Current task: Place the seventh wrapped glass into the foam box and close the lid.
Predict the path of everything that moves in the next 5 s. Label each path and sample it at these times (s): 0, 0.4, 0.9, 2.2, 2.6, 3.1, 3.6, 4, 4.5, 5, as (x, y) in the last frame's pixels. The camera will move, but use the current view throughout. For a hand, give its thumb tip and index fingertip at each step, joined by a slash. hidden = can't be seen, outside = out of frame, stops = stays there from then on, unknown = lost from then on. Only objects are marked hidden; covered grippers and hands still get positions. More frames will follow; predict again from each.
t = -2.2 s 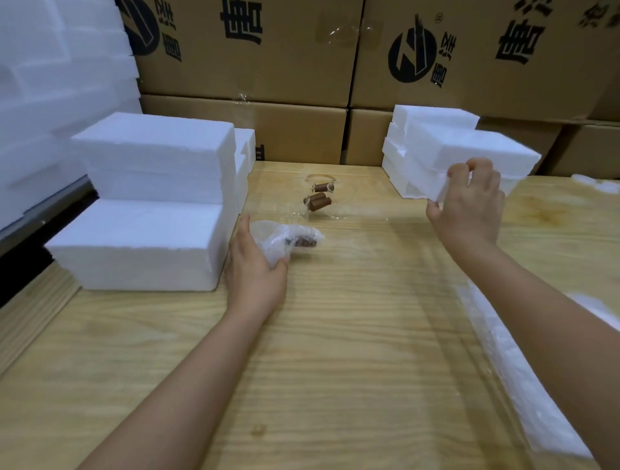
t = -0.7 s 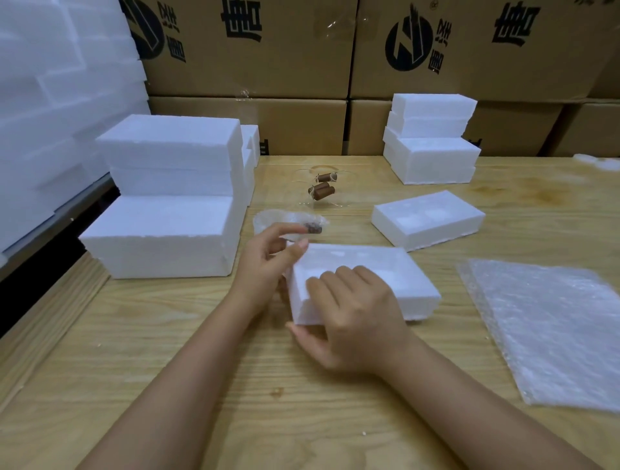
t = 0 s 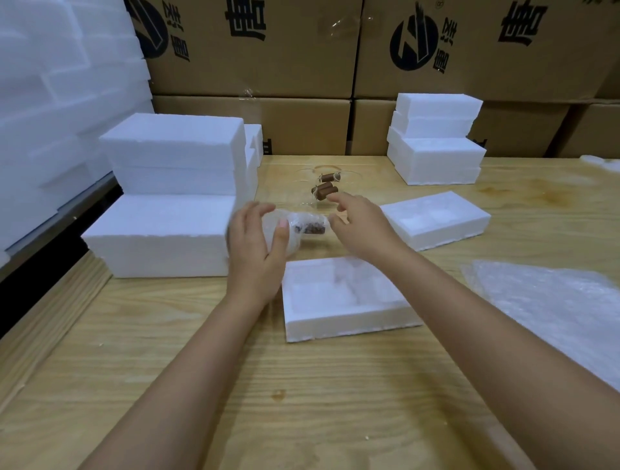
bubble-wrapped glass with wooden handle: (289, 229) (288, 225) (337, 250) (328, 251) (329, 251) (331, 252) (331, 252) hidden hidden hidden
white foam box lid: (436, 219) (436, 219) (436, 219) (436, 219) (433, 211) (399, 145) (366, 180) (354, 234) (353, 245) (355, 247)
left hand: (281, 218)/(276, 208) (267, 223)/(259, 205) (327, 247)/(317, 238) (335, 275)/(325, 215) (338, 269)/(326, 209) (322, 220)/(278, 174) (266, 161)/(288, 178) (297, 213)/(279, 225) (298, 226)/(284, 226) (307, 298)/(301, 214)
right hand: (329, 211)/(325, 194) (315, 217)/(311, 225) (369, 236)/(366, 243) (354, 250)/(354, 236) (400, 240)/(401, 221) (432, 165)/(446, 108) (431, 155)/(421, 169) (404, 225)/(397, 238) (400, 237)/(394, 227) (407, 282)/(390, 216)

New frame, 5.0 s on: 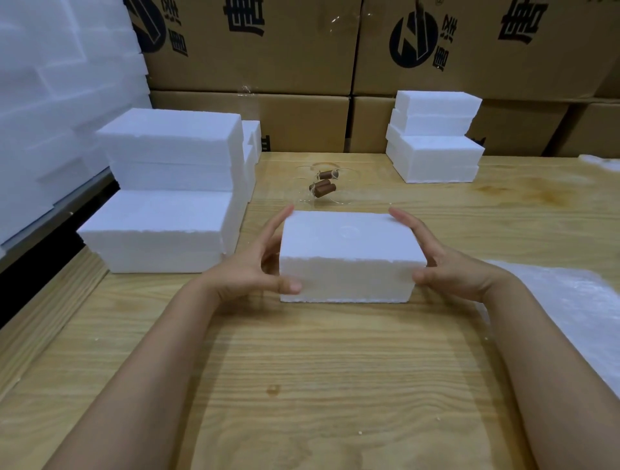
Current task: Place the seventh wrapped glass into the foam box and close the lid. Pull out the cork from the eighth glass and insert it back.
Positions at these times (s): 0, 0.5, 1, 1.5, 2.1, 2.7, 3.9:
white foam box tray: (346, 291) (347, 289) (350, 256) (343, 240) (162, 223) (147, 211) (140, 212)
white foam box lid: (351, 244) (350, 240) (352, 217) (350, 189) (151, 168) (137, 164) (139, 163)
left hand: (302, 295)/(297, 211) (303, 291)/(294, 206) (301, 233)/(300, 214) (288, 219)/(304, 176) (38, 158)/(73, 174) (46, 147)/(78, 158) (284, 234)/(286, 240)
right hand: (402, 280)/(386, 214) (388, 294)/(385, 206) (392, 254)/(378, 209) (389, 244)/(401, 155) (175, 198)/(237, 129) (163, 170)/(230, 145) (306, 203)/(311, 182)

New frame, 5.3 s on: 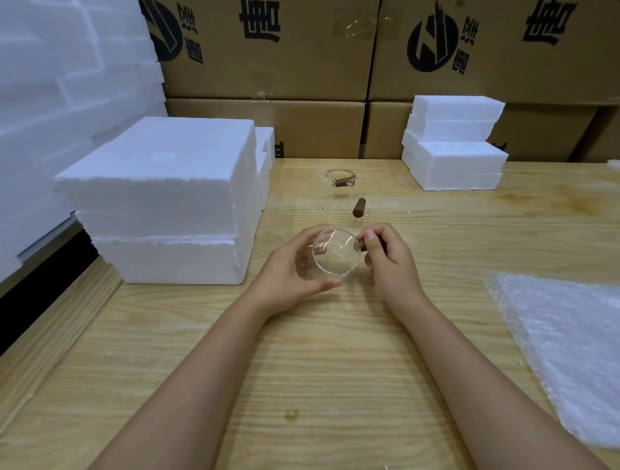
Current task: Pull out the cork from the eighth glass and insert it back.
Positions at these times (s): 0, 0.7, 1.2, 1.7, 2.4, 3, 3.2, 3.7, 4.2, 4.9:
clear glass cup with wooden handle: (336, 252) (335, 258) (333, 260) (327, 258) (336, 265) (333, 236) (334, 242) (330, 249) (326, 255) (319, 243)
left hand: (339, 283)/(335, 227) (334, 285)/(337, 230) (330, 277)/(340, 231) (330, 281)/(332, 228) (335, 288)/(339, 234) (332, 249)/(306, 197) (346, 272)/(308, 193) (346, 279)/(331, 226) (343, 282)/(335, 233) (345, 267)/(325, 220)
right hand: (366, 233)/(358, 241) (351, 229)/(347, 238) (303, 258)/(348, 239) (327, 279)/(341, 245) (335, 231)/(356, 254) (373, 221)/(366, 222) (369, 224)/(356, 236) (358, 213)/(353, 233) (305, 244)/(342, 238) (333, 229)/(334, 235)

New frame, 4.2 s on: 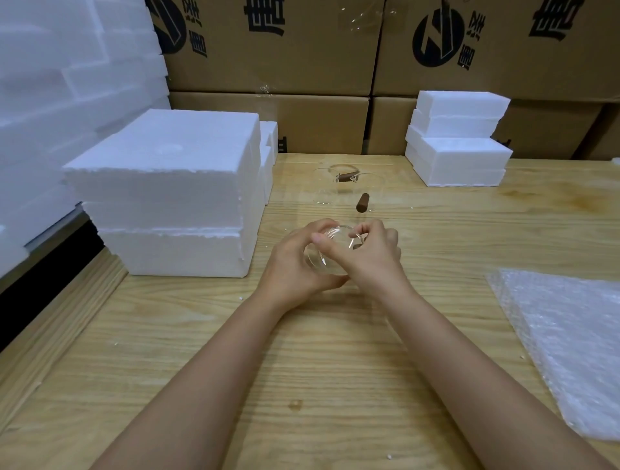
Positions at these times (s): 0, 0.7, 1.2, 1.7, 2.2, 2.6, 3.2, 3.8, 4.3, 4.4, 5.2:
clear glass cup with wooden handle: (330, 249) (324, 236) (331, 245) (332, 240) (345, 227) (340, 233) (339, 231) (337, 219) (342, 225) (342, 226) (347, 218)
left hand: (347, 276)/(339, 226) (349, 261)/(330, 214) (349, 273)/(338, 220) (355, 267)/(335, 212) (329, 260)/(339, 234) (336, 242)/(344, 234) (328, 243)/(340, 233) (332, 235)/(340, 223) (341, 245)/(334, 221) (342, 241)/(333, 220) (338, 236)/(331, 214)
right hand: (310, 237)/(346, 232) (337, 222)/(338, 229) (313, 238)/(348, 233) (378, 213)/(361, 233) (395, 218)/(383, 225) (385, 222)/(376, 227) (329, 237)/(346, 231) (357, 224)/(342, 227) (332, 234)/(367, 215) (336, 232)/(368, 215) (356, 216)/(366, 212)

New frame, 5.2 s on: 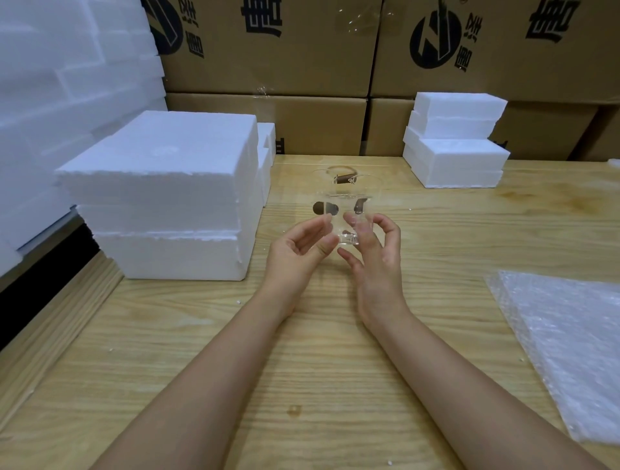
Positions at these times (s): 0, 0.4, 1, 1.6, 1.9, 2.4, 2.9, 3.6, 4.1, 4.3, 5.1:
clear glass cup with wooden handle: (346, 220) (355, 217) (349, 219) (343, 223) (339, 226) (324, 225) (332, 228) (326, 233) (330, 225) (331, 227) (350, 232)
left hand: (336, 238)/(330, 216) (335, 232)/(332, 216) (339, 233)/(340, 217) (329, 215)/(340, 220) (332, 230)/(344, 230) (336, 230)/(316, 216) (358, 245)/(316, 220) (332, 230)/(332, 224) (350, 247)/(312, 219) (350, 251)/(313, 219) (340, 224)/(333, 222)
right hand: (354, 218)/(365, 215) (361, 221)/(360, 215) (373, 216)/(336, 219) (364, 216)/(348, 206) (361, 215)/(337, 216) (343, 226)/(351, 212) (373, 206)/(370, 230) (348, 220)/(331, 220) (385, 218)/(370, 244) (378, 224)/(366, 255) (398, 208)/(395, 224)

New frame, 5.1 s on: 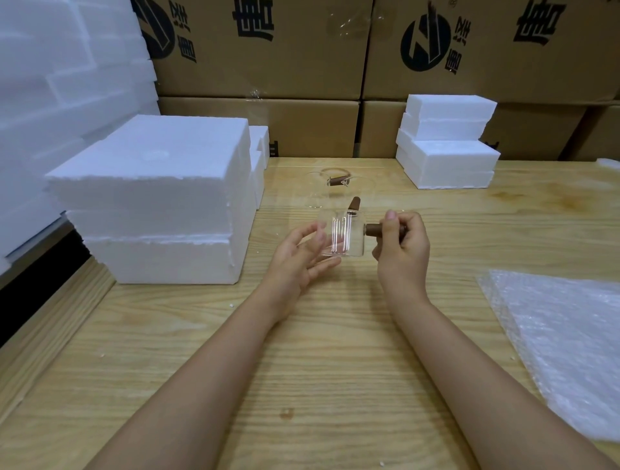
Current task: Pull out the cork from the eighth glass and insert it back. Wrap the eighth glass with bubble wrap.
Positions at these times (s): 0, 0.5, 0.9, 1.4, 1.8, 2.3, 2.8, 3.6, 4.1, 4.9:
clear glass cup with wooden handle: (342, 235) (341, 238) (348, 245) (339, 242) (337, 247) (342, 245) (340, 257) (307, 248) stops
bubble wrap sheet: (561, 346) (561, 346) (561, 346) (561, 346) (561, 346) (561, 346) (561, 346) (550, 344) (554, 317) (399, 286)
left hand: (332, 226)/(326, 224) (343, 256)/(324, 219) (345, 279)/(335, 221) (337, 276)/(330, 223) (341, 268)/(329, 224) (348, 273)/(338, 227) (346, 278)/(330, 242) (325, 242)/(274, 204) (328, 241)/(302, 204) (353, 257)/(369, 265)
right hand: (389, 210)/(386, 226) (375, 216)/(345, 232) (362, 227)/(353, 230) (365, 227)/(353, 225) (363, 228)/(344, 221) (365, 222)/(373, 231) (364, 238)/(375, 243) (496, 293)/(541, 300) (515, 253)/(532, 259) (377, 285)/(375, 283)

